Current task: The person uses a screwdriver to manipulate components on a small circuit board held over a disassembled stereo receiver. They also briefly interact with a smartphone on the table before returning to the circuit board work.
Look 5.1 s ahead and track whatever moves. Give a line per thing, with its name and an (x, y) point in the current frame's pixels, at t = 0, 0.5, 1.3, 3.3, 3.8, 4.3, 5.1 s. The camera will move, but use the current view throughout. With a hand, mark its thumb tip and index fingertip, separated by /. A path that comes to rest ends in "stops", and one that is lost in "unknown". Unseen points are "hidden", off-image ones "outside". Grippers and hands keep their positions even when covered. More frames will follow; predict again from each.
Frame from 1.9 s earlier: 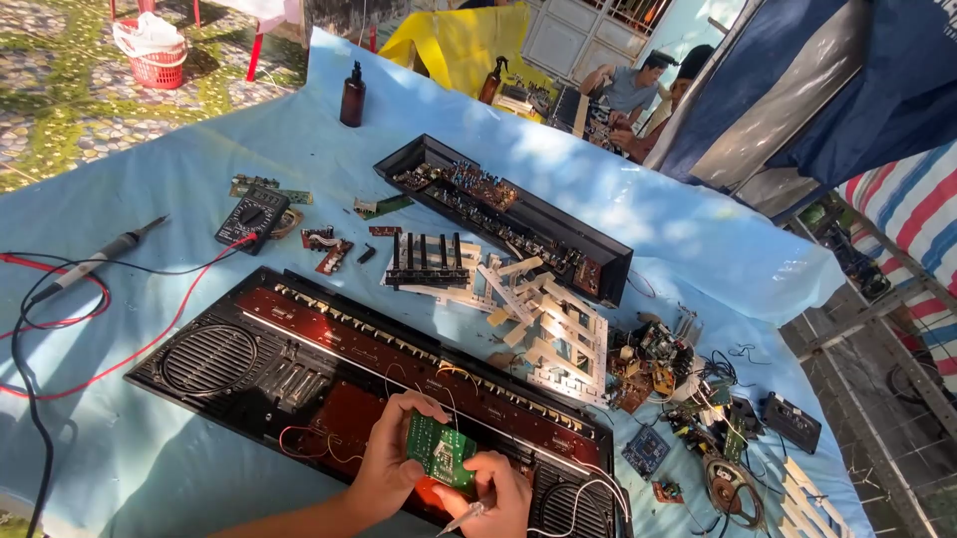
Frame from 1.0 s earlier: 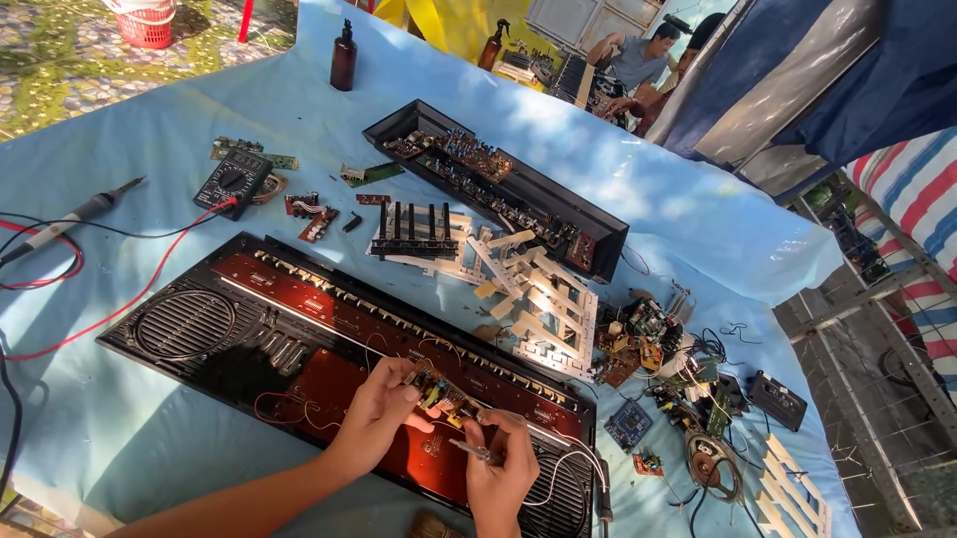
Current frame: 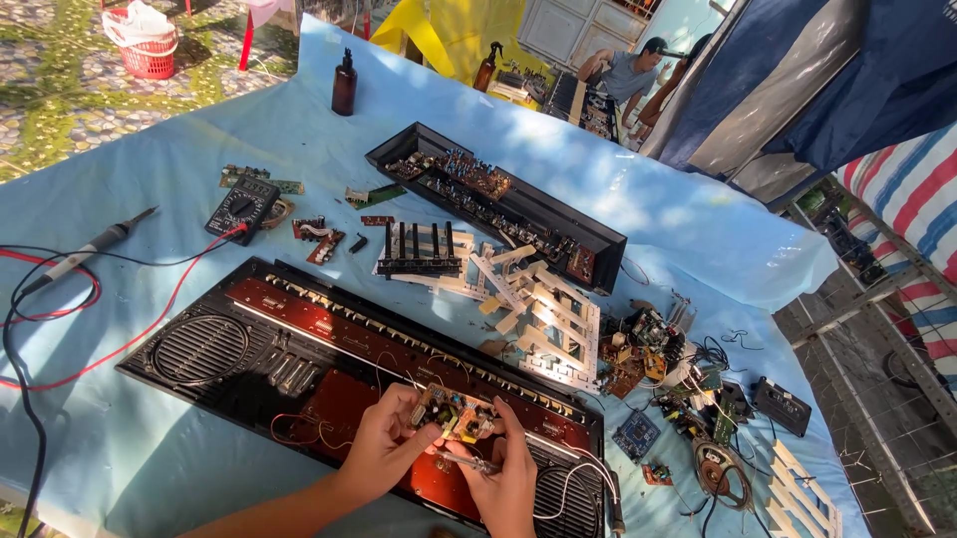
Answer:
small circuit board with yellow components: (455, 414) (462, 436) (457, 429) hidden hidden hidden (473, 413)
slim screwdriver: (471, 463) (474, 469) (463, 481) hidden hidden hidden (481, 473)
left hand: (437, 427)/(427, 413) (444, 444)/(432, 425) (442, 445)/(450, 393) unknown

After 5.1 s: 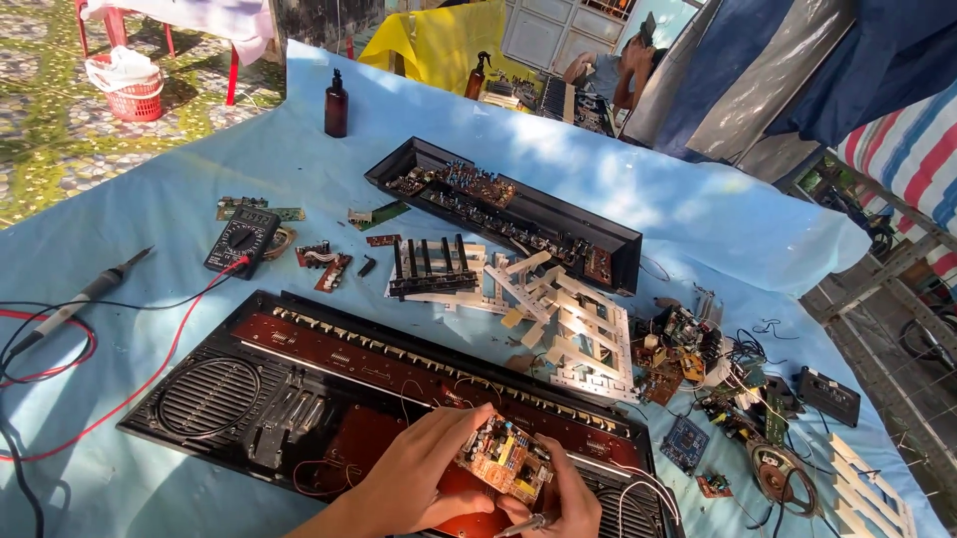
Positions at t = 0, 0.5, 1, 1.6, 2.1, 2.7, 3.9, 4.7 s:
small circuit board with yellow components: (505, 459) (499, 459) (496, 460) (489, 460) (454, 393) (442, 395) (439, 399) (441, 408)
slim screwdriver: (522, 526) (517, 525) (514, 527) (503, 516) (510, 442) (502, 454) (514, 465) (513, 460)
left hand: (494, 496)/(492, 407) (489, 489)/(484, 411) (487, 491)/(483, 419) (474, 490)/(481, 413) (461, 426)/(438, 362) (456, 423)/(429, 363) (454, 431)/(424, 372) (460, 438)/(432, 379)
right hand: (494, 489)/(535, 438) (489, 492)/(532, 439) (492, 491)/(531, 442) (494, 499)/(533, 434) (513, 470)/(524, 458) (513, 480)/(518, 457) (513, 489)/(521, 463) (508, 480)/(520, 461)

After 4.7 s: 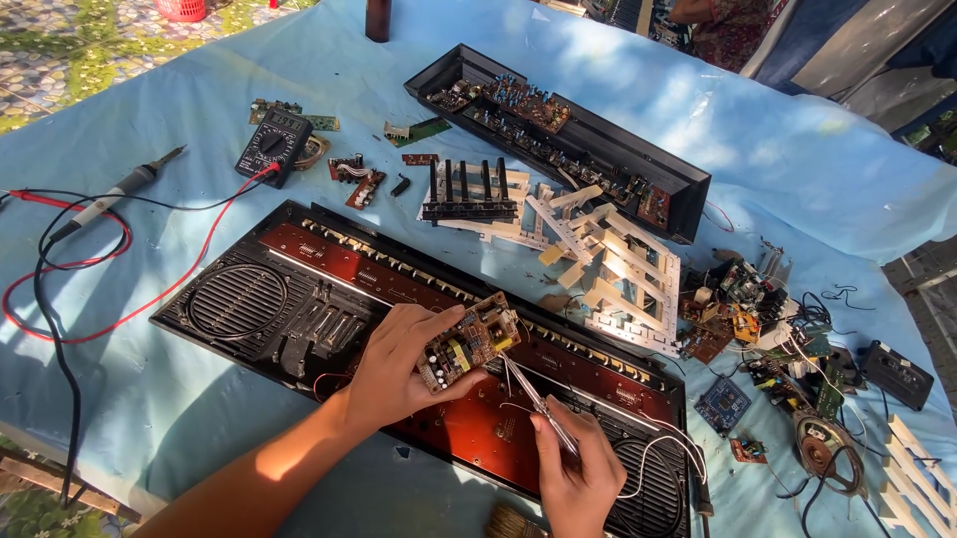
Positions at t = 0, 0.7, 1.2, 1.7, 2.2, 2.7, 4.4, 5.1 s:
small circuit board with yellow components: (468, 342) (465, 339) (471, 341) (480, 343) (492, 358) (551, 359) (552, 430) (528, 396)
slim screwdriver: (540, 403) (557, 394) (555, 397) (560, 396) (563, 399) (596, 379) hidden (577, 431)
left hand: (486, 374)/(461, 311) (483, 366)/(458, 308) (479, 372)/(457, 305) (486, 369)/(487, 323) (496, 385)/(499, 329) (496, 398)/(485, 307) (461, 429)/(489, 324) (508, 442)/(502, 326)
right hand: (533, 422)/(547, 406) (561, 417)/(572, 404) (562, 420)/(568, 400) (569, 428)/(577, 407) (558, 418)/(571, 396) (590, 409)/(571, 402) (599, 442)/(580, 425) (576, 441)/(551, 446)

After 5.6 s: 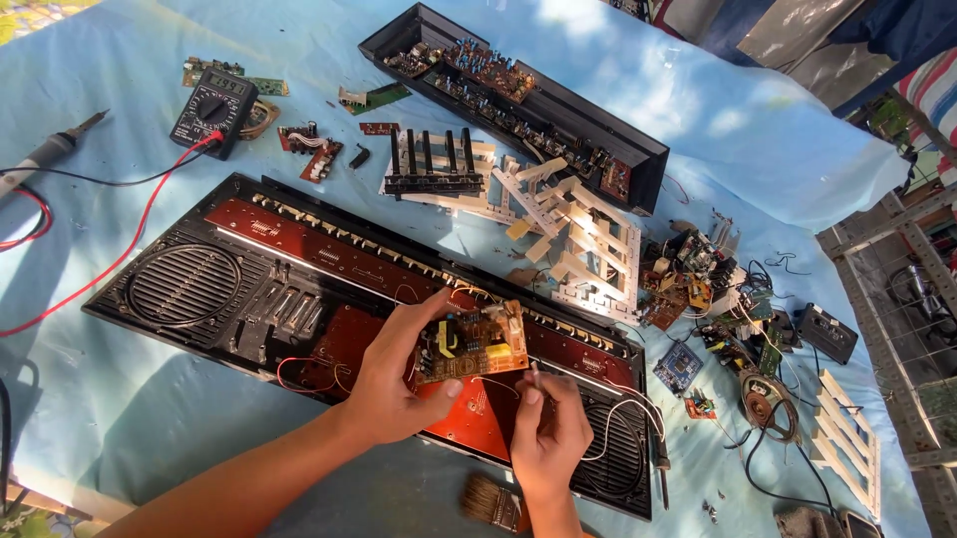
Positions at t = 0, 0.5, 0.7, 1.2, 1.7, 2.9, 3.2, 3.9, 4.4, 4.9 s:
small circuit board with yellow components: (473, 342) (490, 360) (498, 360) (492, 365) (491, 365) (493, 365) (493, 374) stops
slim screwdriver: (537, 383) (572, 390) (575, 393) (573, 389) (560, 386) (562, 392) (564, 393) (562, 400) stops
left hand: (456, 380)/(444, 294) (476, 388)/(477, 320) (478, 385)/(484, 313) (458, 374)/(482, 322) (454, 372)/(483, 328) (461, 379)/(485, 327) (464, 384)/(486, 340) (455, 376)/(487, 351) stops
right hand: (537, 389)/(530, 379) (547, 391)/(534, 379) (545, 383)/(535, 382) (542, 390)/(531, 370) (534, 388)/(526, 380) (541, 392)/(526, 371) (542, 387)/(522, 389) (536, 396)/(531, 397) stops

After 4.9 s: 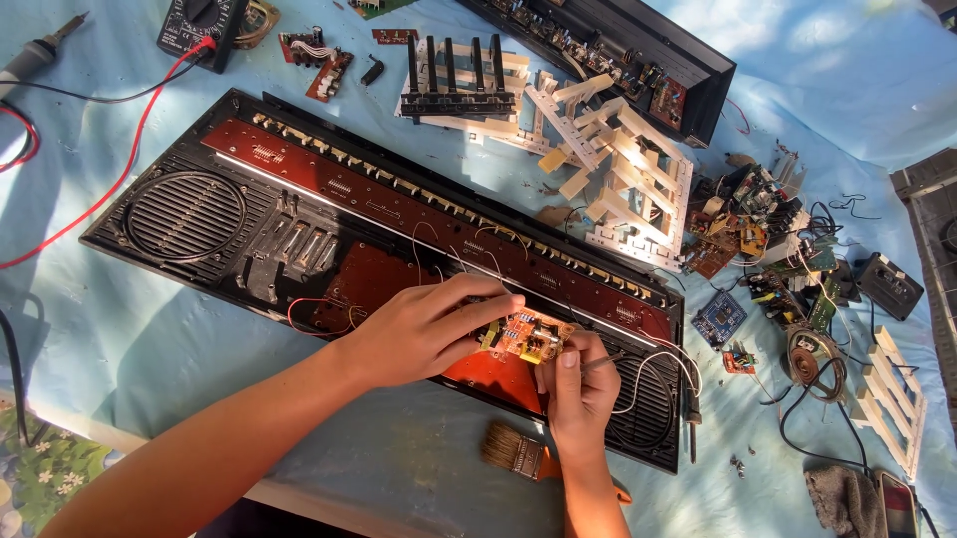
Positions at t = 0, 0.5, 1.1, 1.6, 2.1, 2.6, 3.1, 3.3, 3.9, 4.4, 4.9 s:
small circuit board with yellow components: (523, 333) (523, 337) (523, 337) (524, 339) (523, 336) (526, 337) (524, 338) (523, 338) (521, 334) (490, 279) (475, 269)
slim screwdriver: (598, 362) (598, 365) (604, 367) (597, 367) (600, 370) (606, 372) (600, 371) (599, 372) (597, 367) (574, 326) (507, 319)
left hand: (475, 325)/(515, 303) (477, 328)/(514, 307) (478, 330)/(514, 306) (479, 334)/(514, 308) (477, 329)/(515, 306) (477, 329)/(515, 307) (476, 329)/(514, 306) (478, 330)/(515, 307) (478, 331)/(513, 305) (482, 302)/(480, 249) (473, 288)/(457, 224)
right hand: (568, 353)/(556, 357) (567, 356)/(557, 356) (574, 355)/(559, 363) (566, 361)/(559, 357) (568, 357)/(555, 359) (573, 357)/(556, 357) (567, 360)/(559, 357) (566, 360)/(558, 356) (564, 358)/(558, 355) (561, 346)/(570, 344) (511, 336)/(517, 323)

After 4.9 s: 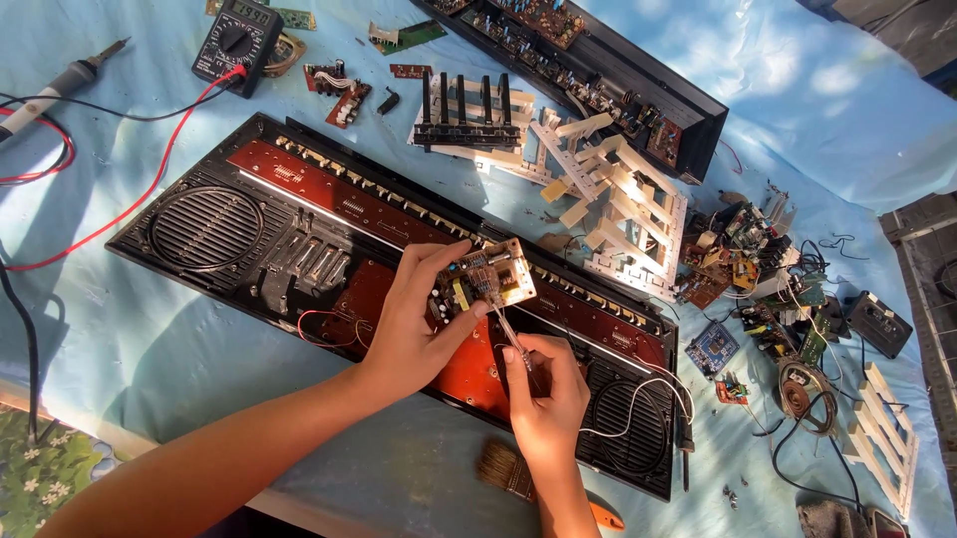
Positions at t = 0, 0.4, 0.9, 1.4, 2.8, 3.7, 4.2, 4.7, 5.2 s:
small circuit board with yellow components: (483, 282) (487, 287) (488, 292) (486, 298) (507, 298) stops
left hand: (480, 301)/(468, 240) (485, 309)/(475, 256) (489, 316)/(478, 268) (484, 322)/(475, 272) (501, 334)/(495, 291) (506, 335)/(502, 284) (505, 337)/(499, 278) (499, 331)/(504, 287) (497, 331)/(509, 285)
right hand: (514, 349)/(519, 337) (513, 350)/(513, 334) (513, 353)/(514, 334) (513, 355)/(512, 335) (517, 350)/(509, 356) (517, 350)/(508, 354) (523, 350)/(508, 334) stops

